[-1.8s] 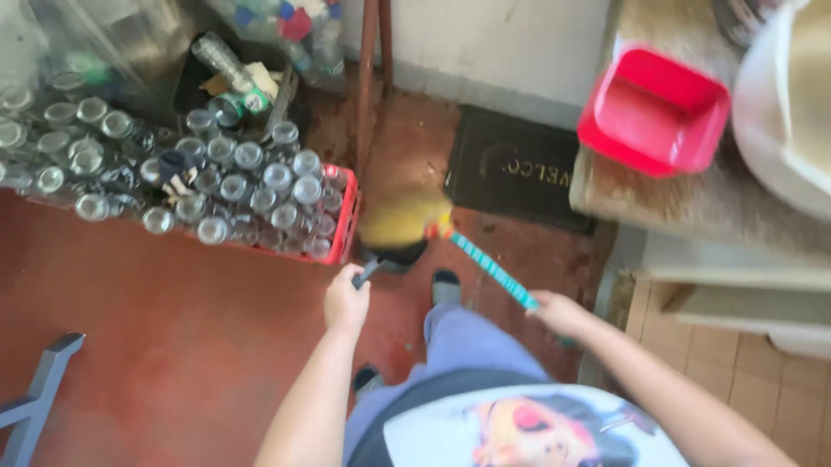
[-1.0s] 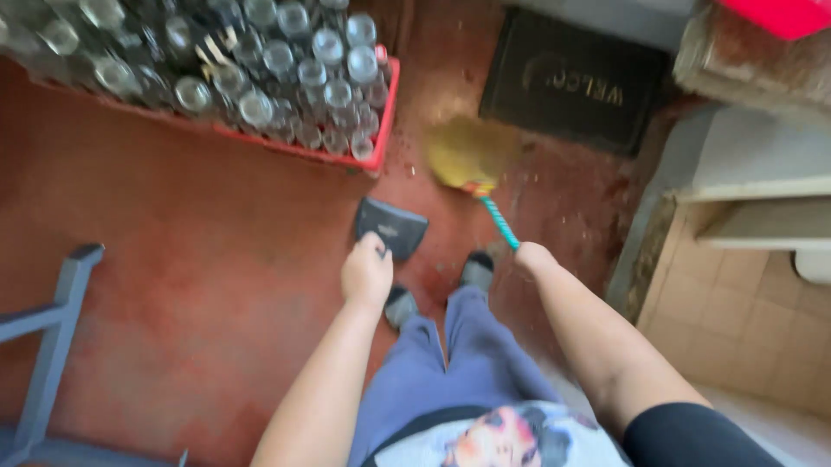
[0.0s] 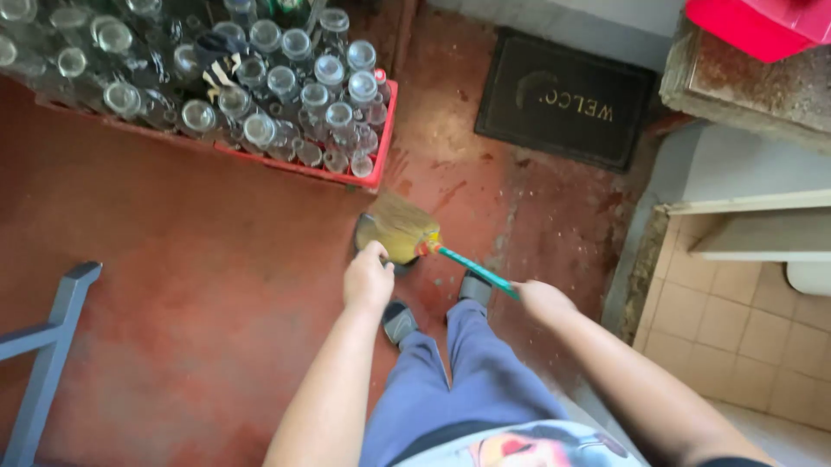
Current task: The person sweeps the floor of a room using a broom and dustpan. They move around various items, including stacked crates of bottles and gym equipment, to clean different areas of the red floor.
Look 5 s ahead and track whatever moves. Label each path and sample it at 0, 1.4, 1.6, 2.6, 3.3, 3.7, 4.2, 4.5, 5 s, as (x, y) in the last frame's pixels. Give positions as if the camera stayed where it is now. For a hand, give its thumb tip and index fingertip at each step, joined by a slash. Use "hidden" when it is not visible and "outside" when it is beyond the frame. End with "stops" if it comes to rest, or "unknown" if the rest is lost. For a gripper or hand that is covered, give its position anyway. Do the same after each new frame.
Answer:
straw broom with teal handle: (444, 252) (393, 320) (446, 300) (424, 436) (371, 458) outside (603, 372) (655, 333) (725, 260)
black long-handled dustpan: (393, 263) (310, 345) (313, 346) (334, 446) outside outside (576, 456) (660, 395) (678, 308)
left hand: (391, 267)/(386, 261) (290, 370)/(285, 362) (287, 395)/(280, 385) outside outside outside outside (608, 419)/(604, 411) (643, 337)/(641, 330)
right hand: (525, 305)/(518, 297) (489, 352)/(485, 331) (548, 348)/(546, 333) outside/(529, 461) outside outside outside outside/(675, 455) (720, 396)/(729, 370)

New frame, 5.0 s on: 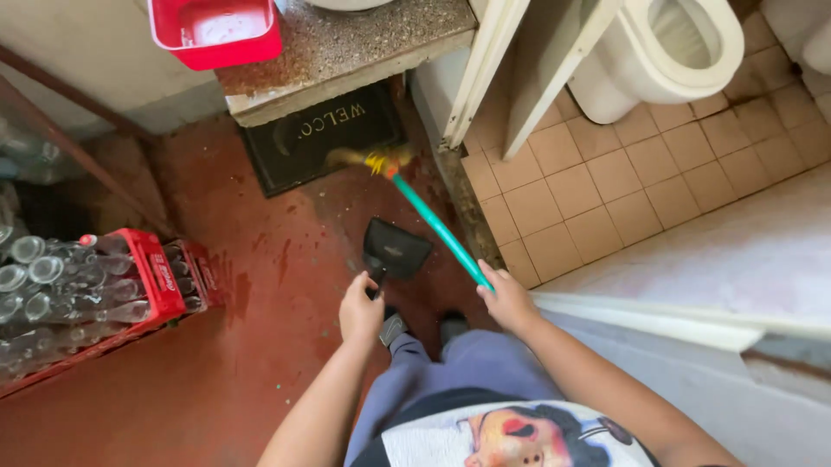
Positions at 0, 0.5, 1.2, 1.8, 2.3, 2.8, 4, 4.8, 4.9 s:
straw broom with teal handle: (406, 189) (417, 239) (403, 260) (431, 259) (382, 276) (349, 398) (288, 302) (223, 303) (189, 255)
black long-handled dustpan: (392, 253) (383, 261) (386, 281) (342, 363) (333, 382) (304, 409) (281, 448) (212, 350) (209, 342)
left hand: (382, 295)/(376, 290) (389, 294)/(383, 291) (385, 315)/(378, 314) (343, 419)/(337, 414) (321, 426)/(315, 422) (313, 462)/(307, 456) outside (227, 389)/(219, 388) (221, 379)/(212, 380)
right hand: (481, 291)/(481, 264) (510, 236)/(502, 231) (480, 254)/(475, 248) (454, 311)/(462, 304) (484, 335)/(479, 315) (445, 411)/(433, 397) (413, 321)/(406, 297) (310, 264)/(305, 256) (293, 223)/(275, 211)

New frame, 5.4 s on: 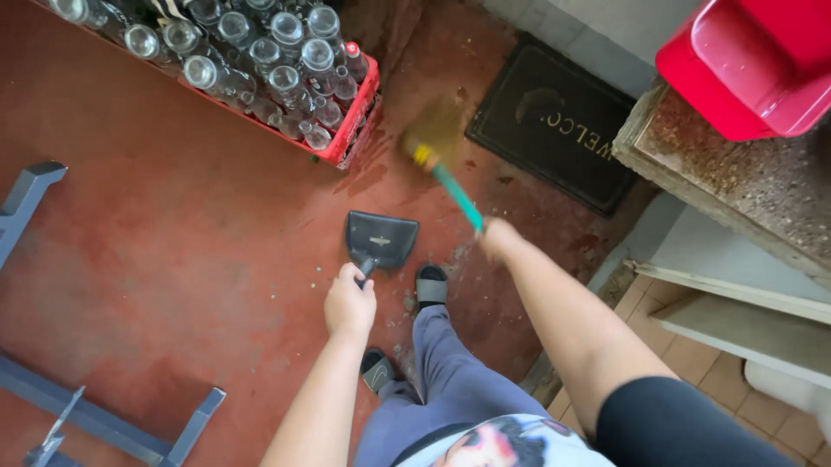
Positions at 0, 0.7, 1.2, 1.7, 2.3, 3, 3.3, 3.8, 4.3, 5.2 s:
straw broom with teal handle: (443, 174) (323, 292) (84, 368) outside outside outside outside outside outside outside
black long-handled dustpan: (378, 245) (308, 345) outside outside outside outside outside outside hidden outside
left hand: (369, 285)/(361, 284) (257, 383)/(244, 376) outside outside outside outside outside outside outside outside
right hand: (474, 241)/(478, 239) (465, 423)/(465, 365) (305, 463)/(299, 408) (151, 454)/(139, 402) outside outside outside outside outside outside

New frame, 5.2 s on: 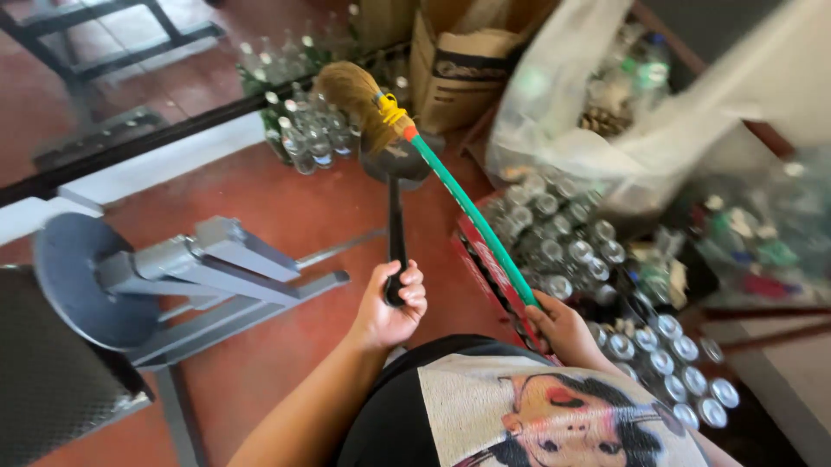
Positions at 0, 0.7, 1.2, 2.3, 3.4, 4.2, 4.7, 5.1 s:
straw broom with teal handle: (427, 153) (321, 118) (266, 91) (234, 121) (206, 151) (208, 200) (204, 240) (183, 238)
black long-handled dustpan: (395, 174) (293, 152) (263, 133) (219, 183) (262, 187) (248, 229) (209, 210) (208, 214)
left hand: (395, 265)/(409, 262) (312, 216)/(324, 215) (314, 172)/(324, 172) (279, 183)/(287, 176) (301, 172)/(306, 161) (257, 201)/(279, 226) (264, 186)/(249, 215) (248, 193)/(252, 214)
right hand: (528, 311)/(527, 295) (428, 207)/(425, 201) (381, 113)/(377, 120) (282, 98)/(290, 107) (277, 77)/(260, 93) (269, 113)/(250, 127) (205, 167)/(209, 179) (221, 175)/(208, 186)

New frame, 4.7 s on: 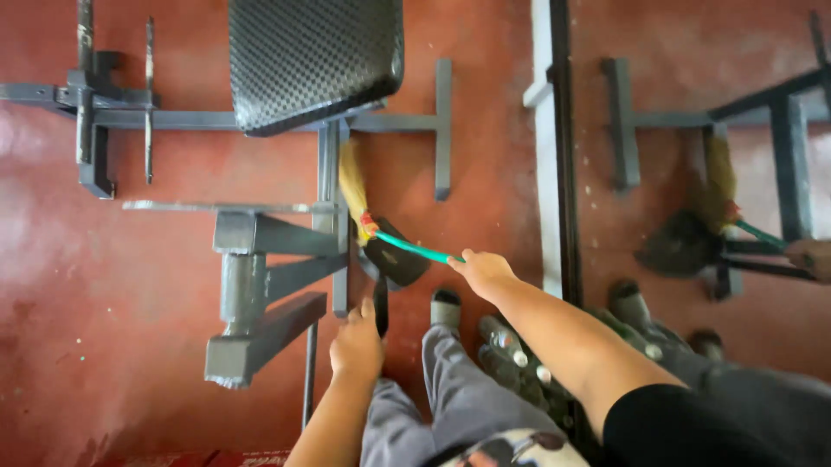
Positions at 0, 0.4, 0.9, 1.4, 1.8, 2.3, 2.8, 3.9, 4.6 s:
straw broom with teal handle: (378, 233) (421, 196) (423, 197) (417, 283) (423, 309) (381, 356) (485, 214) (534, 205) (523, 169)
black long-handled dustpan: (392, 263) (397, 254) (401, 264) (392, 282) (386, 333) (389, 395) (457, 289) (515, 193) (497, 198)
left hand: (385, 341)/(364, 306) (391, 315)/(373, 303) (393, 307)/(386, 298) (383, 312)/(377, 293) (371, 380)/(363, 360) (359, 411)/(348, 396) (434, 322)/(423, 307) (515, 213)/(505, 205) (503, 225)/(498, 213)
right hand: (463, 268)/(454, 261) (474, 261)/(472, 240) (513, 275)/(509, 256) (479, 333)/(475, 317) (480, 432)/(494, 374) outside/(457, 400) (510, 338)/(525, 296) (580, 317)/(578, 295) (588, 249)/(582, 235)

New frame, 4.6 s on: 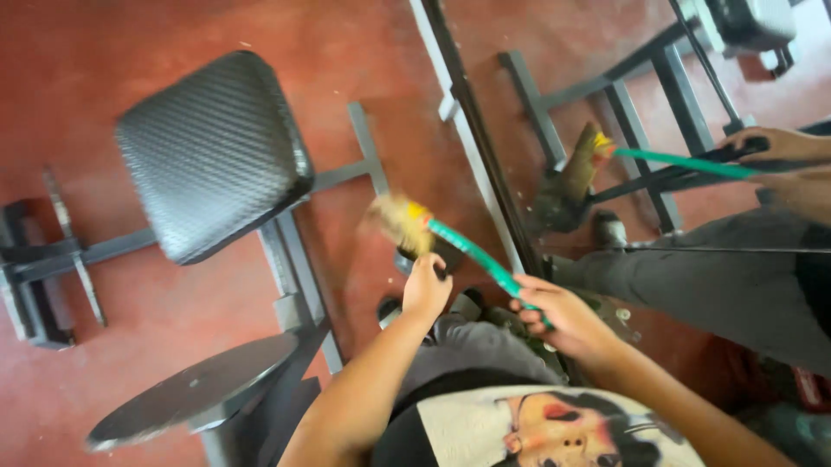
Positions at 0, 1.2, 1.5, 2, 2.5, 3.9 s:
straw broom with teal handle: (445, 232) outside outside outside outside outside
black long-handled dustpan: (434, 257) outside outside outside outside outside
left hand: (447, 280)/(440, 271) (324, 43)/(307, 32) (278, 11)/(258, 0) outside (216, 26)/(204, 12) (138, 20)/(121, 16)
right hand: (522, 293)/(515, 274) (375, 38)/(373, 32) outside outside outside outside

